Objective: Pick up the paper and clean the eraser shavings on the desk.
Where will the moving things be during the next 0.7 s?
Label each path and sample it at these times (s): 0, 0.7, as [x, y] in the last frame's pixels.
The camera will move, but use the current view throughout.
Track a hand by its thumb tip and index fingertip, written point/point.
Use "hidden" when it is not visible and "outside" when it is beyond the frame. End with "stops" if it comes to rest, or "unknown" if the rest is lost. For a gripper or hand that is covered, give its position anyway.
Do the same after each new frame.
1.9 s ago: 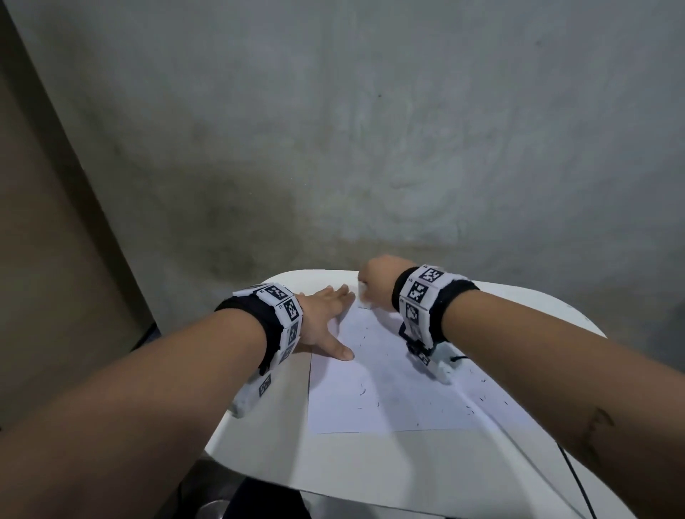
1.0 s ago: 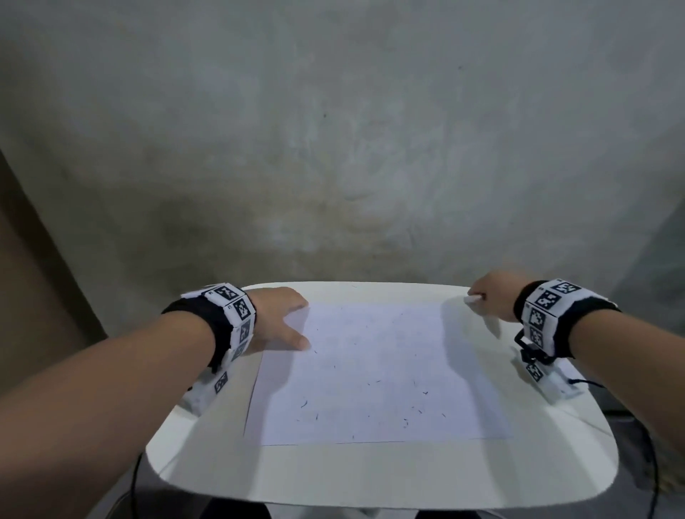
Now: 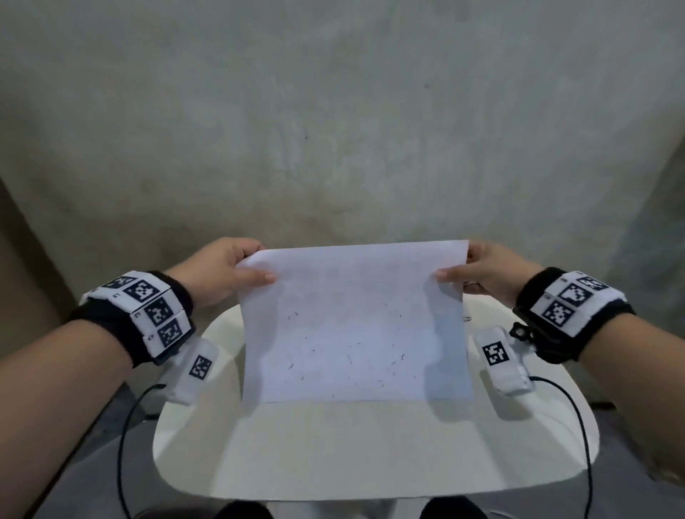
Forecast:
white sheet of paper: [356, 321] [366, 303]
dark eraser shavings: [351, 366] [349, 388]
left hand: [279, 280]/[273, 275] [272, 300]/[274, 268]
right hand: [437, 283]/[433, 268] [450, 309]/[451, 288]

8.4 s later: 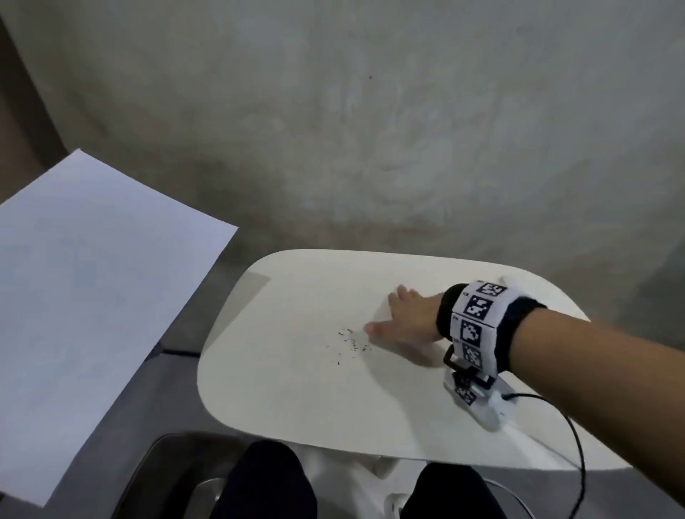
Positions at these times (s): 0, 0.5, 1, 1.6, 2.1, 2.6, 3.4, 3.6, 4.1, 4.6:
white sheet of paper: hidden hidden hidden hidden hidden [164, 230] [392, 270] [403, 275] [401, 281] [401, 281]
dark eraser shavings: hidden hidden hidden [351, 350] [344, 354] [335, 360] [335, 358] [335, 358] [332, 356] [341, 354]

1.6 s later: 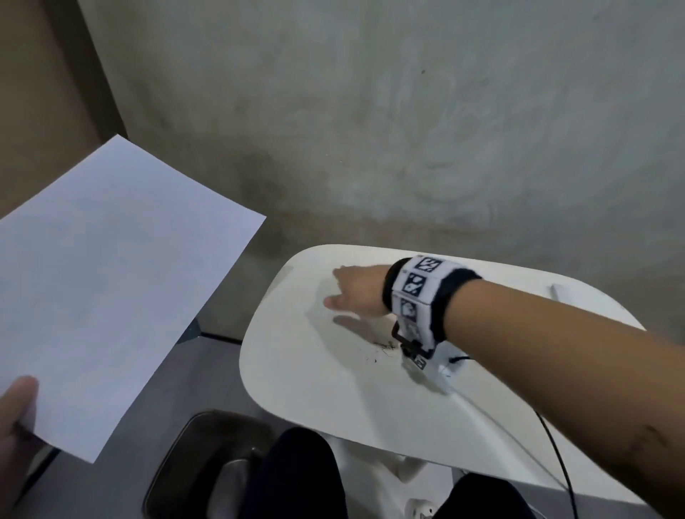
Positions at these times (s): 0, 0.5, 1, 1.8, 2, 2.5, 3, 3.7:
white sheet of paper: hidden hidden [219, 218] [434, 271] [445, 277] [443, 283] stops
dark eraser shavings: [383, 349] [377, 353] [369, 357] [369, 355] [369, 355] [365, 353] [373, 352] hidden

